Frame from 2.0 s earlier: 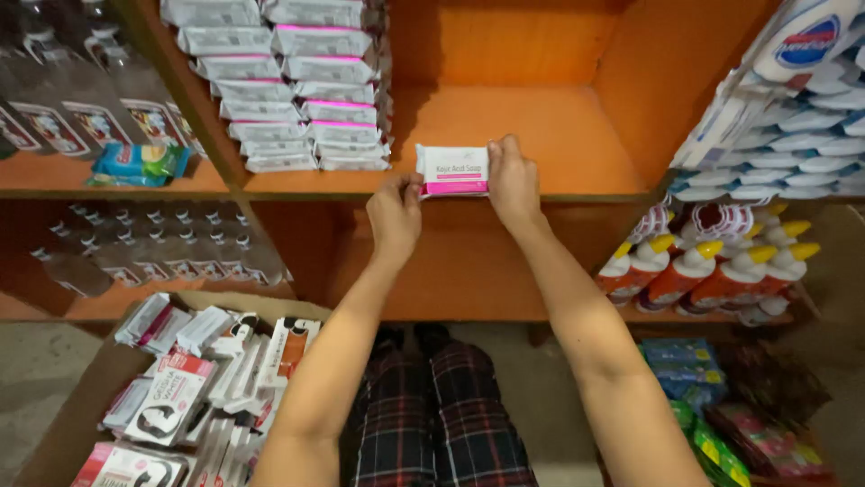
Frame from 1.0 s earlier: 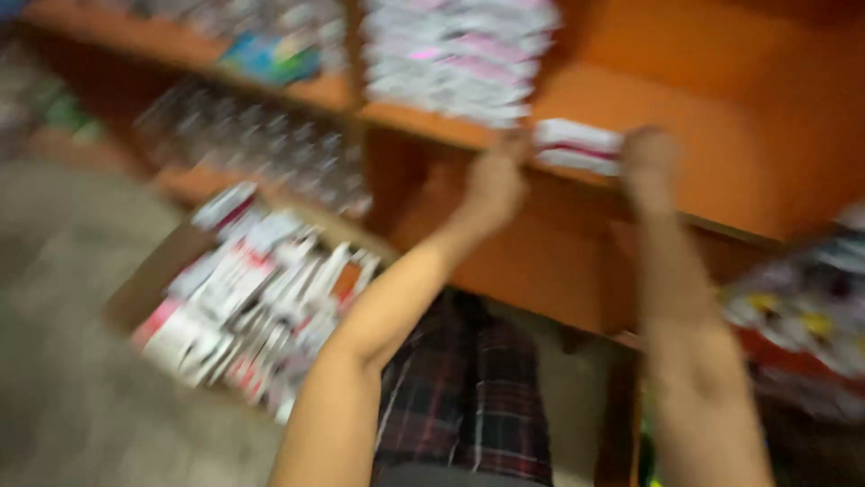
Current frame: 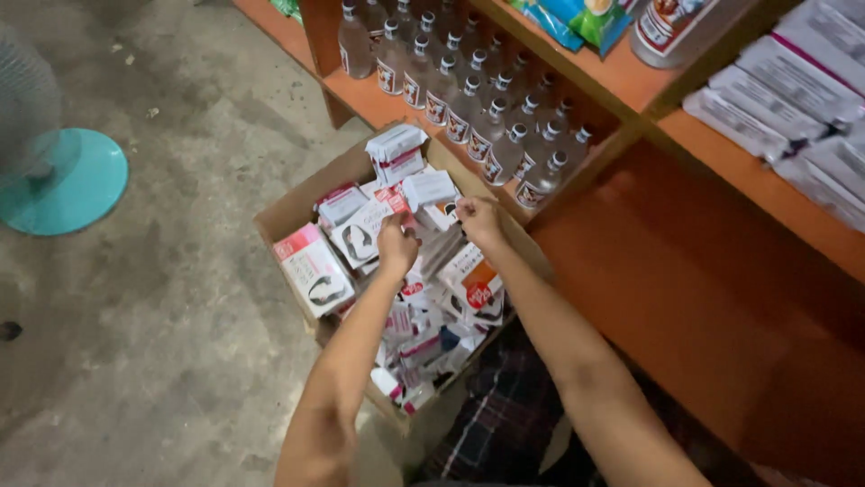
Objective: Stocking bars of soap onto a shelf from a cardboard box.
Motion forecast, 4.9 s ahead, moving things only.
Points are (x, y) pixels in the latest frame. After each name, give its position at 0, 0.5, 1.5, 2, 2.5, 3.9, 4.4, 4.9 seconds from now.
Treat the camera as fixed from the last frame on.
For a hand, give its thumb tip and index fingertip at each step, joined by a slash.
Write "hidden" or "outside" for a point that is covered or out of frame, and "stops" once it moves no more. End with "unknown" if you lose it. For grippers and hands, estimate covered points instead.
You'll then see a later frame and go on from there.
white and pink wrapped soap bar: (428, 189) (433, 192) (608, 348) (709, 461) outside outside outside outside
left hand: (406, 231)/(408, 215) (427, 222)/(417, 200) (572, 321)/(565, 309) (681, 418)/(674, 408) (716, 457)/(700, 455) (698, 449)/(681, 440) (704, 450)/(688, 443) (711, 447)/(696, 443)
right hand: (456, 205)/(456, 202) (453, 212)/(457, 192) (659, 368)/(661, 345) (773, 470)/(776, 468) outside outside outside outside

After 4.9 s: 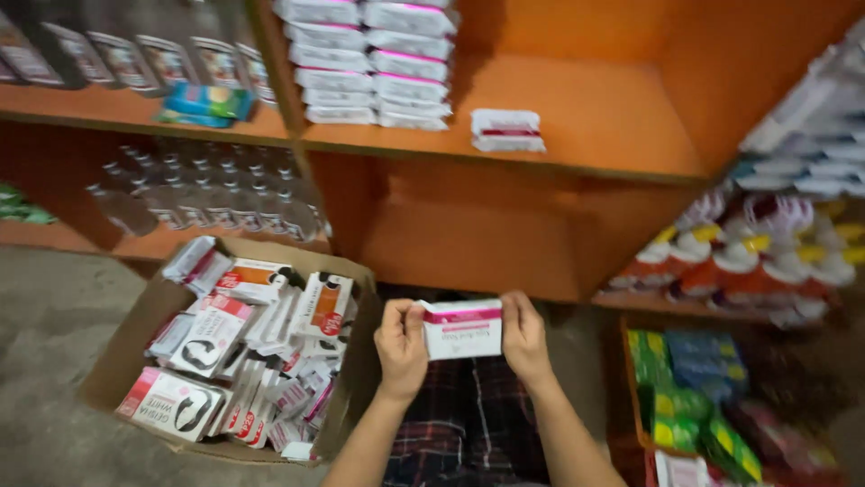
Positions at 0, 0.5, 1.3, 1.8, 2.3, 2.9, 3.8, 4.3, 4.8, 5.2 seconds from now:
white and pink wrapped soap bar: (462, 329) (471, 327) (485, 334) (479, 329) (491, 296) (457, 304) (509, 288) (515, 275) (596, 134) (587, 137)
left hand: (418, 306)/(418, 311) (429, 300)/(429, 310) (444, 310)/(440, 329) (436, 295)/(437, 311) (427, 295)/(437, 298) (445, 306)/(435, 286) (469, 277)/(459, 289) (478, 238)/(473, 254) (482, 161)/(476, 148) (495, 157)/(503, 128)
right hand: (508, 298)/(501, 304) (522, 296)/(517, 304) (536, 309)/(528, 313) (535, 300)/(526, 306) (542, 292)/(529, 299) (489, 283)/(484, 273) (566, 267)/(557, 274) (578, 256)/(571, 262) (654, 113)/(637, 128) (627, 109)/(648, 106)

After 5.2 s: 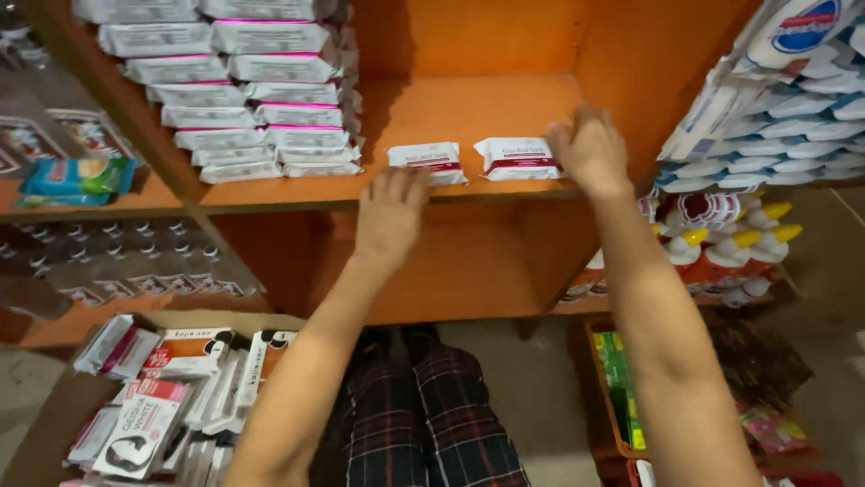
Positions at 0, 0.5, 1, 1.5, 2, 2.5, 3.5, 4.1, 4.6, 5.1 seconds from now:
white and pink wrapped soap bar: (519, 158) (556, 157) (528, 158) (420, 151) (434, 150) (413, 157) stops
white and pink wrapped soap bar: (103, 344) (103, 344) (103, 344) (103, 344) (103, 344) (103, 344) (103, 344) (116, 354) (167, 366) (328, 368)
left hand: (422, 201)/(424, 170) (418, 188)/(419, 170) (511, 205)/(496, 166) (392, 185)/(387, 164) (403, 179)/(394, 167) (399, 245)/(368, 204) (131, 447)/(123, 441) (118, 366)/(115, 372) (168, 395)/(154, 388) (301, 384)/(302, 375)
right hand: (553, 126)/(574, 120) (486, 188)/(487, 150) (542, 191)/(539, 134) (438, 180)/(429, 129) (457, 181)/(448, 128) (437, 185)/(460, 124) (184, 358)/(179, 354) (135, 341)/(138, 323) (212, 334)/(213, 328) (374, 344)/(372, 348)

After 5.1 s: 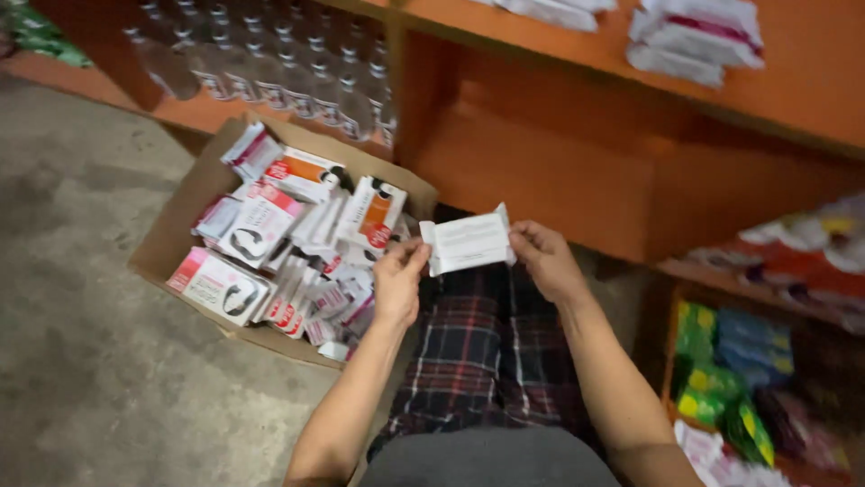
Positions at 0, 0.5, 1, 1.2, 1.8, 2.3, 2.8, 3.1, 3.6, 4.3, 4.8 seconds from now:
white and pink wrapped soap bar: (468, 242) (489, 280) (479, 287) (495, 283) (570, 334) (569, 300) (528, 246) (541, 265) (550, 263) (580, 294) (576, 298)
left hand: (422, 249)/(424, 240) (440, 284)/(447, 280) (438, 278)/(441, 281) (447, 267)/(444, 270) (515, 342)/(500, 326) (501, 255)/(495, 265) (523, 267)/(509, 237) (523, 273)/(516, 235) (499, 243)/(494, 241) (526, 261)/(519, 264) (528, 264)/(523, 274)
right hand: (511, 234)/(505, 238) (535, 272)/(527, 274) (513, 271)/(511, 266) (535, 263)/(537, 260) (628, 310)/(619, 304) (642, 291)/(632, 284) (614, 265)/(594, 268) (585, 231)/(568, 234) (604, 242)/(598, 243) (648, 268)/(629, 279) (636, 263)/(625, 289)

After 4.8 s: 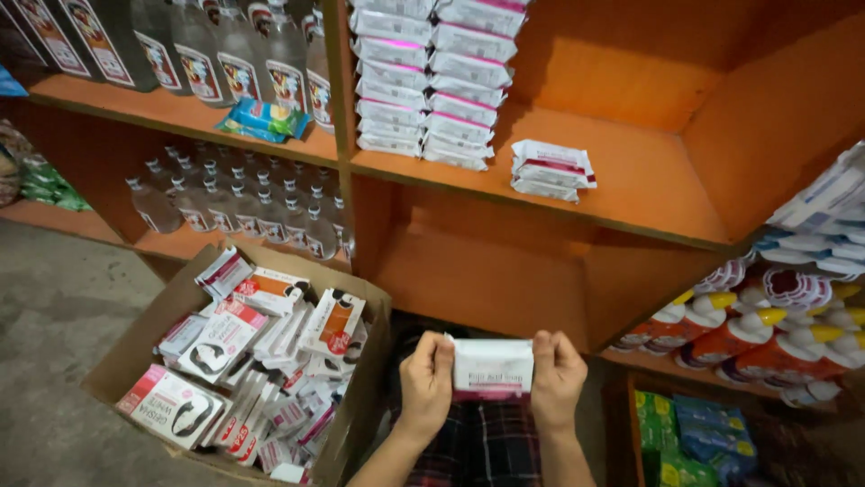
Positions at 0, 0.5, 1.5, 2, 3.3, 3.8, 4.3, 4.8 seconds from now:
white and pink wrapped soap bar: (491, 367) (469, 359) (542, 323) (624, 191) hidden hidden hidden (600, 176)
white and pink wrapped soap bar: (224, 272) (224, 272) (224, 272) (224, 272) (224, 272) (215, 273) (236, 284) (328, 301)
left hand: (447, 339)/(448, 350) (422, 325)/(427, 338) (510, 281)/(505, 301) (519, 206)/(516, 194) (198, 382)/(201, 379) (215, 298)/(202, 294) (207, 291)/(196, 287) (281, 303)/(284, 306)
right hand: (541, 335)/(538, 359) (517, 329)/(515, 347) (594, 289)/(583, 316) (684, 158)/(666, 180) (300, 281)/(300, 284) (246, 275)/(243, 258) (261, 279)/(259, 265) (364, 278)/(360, 269)

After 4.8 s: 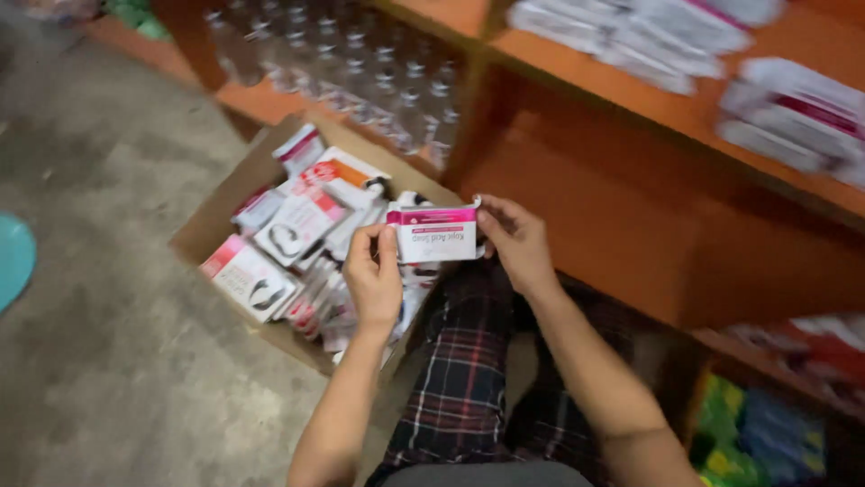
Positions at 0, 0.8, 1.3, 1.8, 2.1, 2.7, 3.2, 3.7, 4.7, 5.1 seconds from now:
white and pink wrapped soap bar: (434, 233) (537, 364) (514, 392) (518, 395) (547, 383) (565, 380) (576, 379) (543, 399) (550, 420) (552, 365)
left hand: (388, 230)/(388, 232) (504, 348)/(502, 355) (478, 370)/(482, 386) (473, 369)/(479, 388) (506, 390)/(496, 404) (532, 410)/(515, 411) (547, 408)/(530, 407) (516, 403)/(512, 413) (538, 439)/(521, 434) (512, 381)/(519, 364)
right hand: (480, 215)/(476, 202) (609, 364)/(611, 355) (575, 380)/(566, 387) (585, 387)/(576, 398) (617, 383)/(603, 388) (628, 380)/(614, 385) (635, 371)/(621, 372) (620, 405)/(608, 417) (618, 400)/(606, 409) (623, 381)/(604, 388)

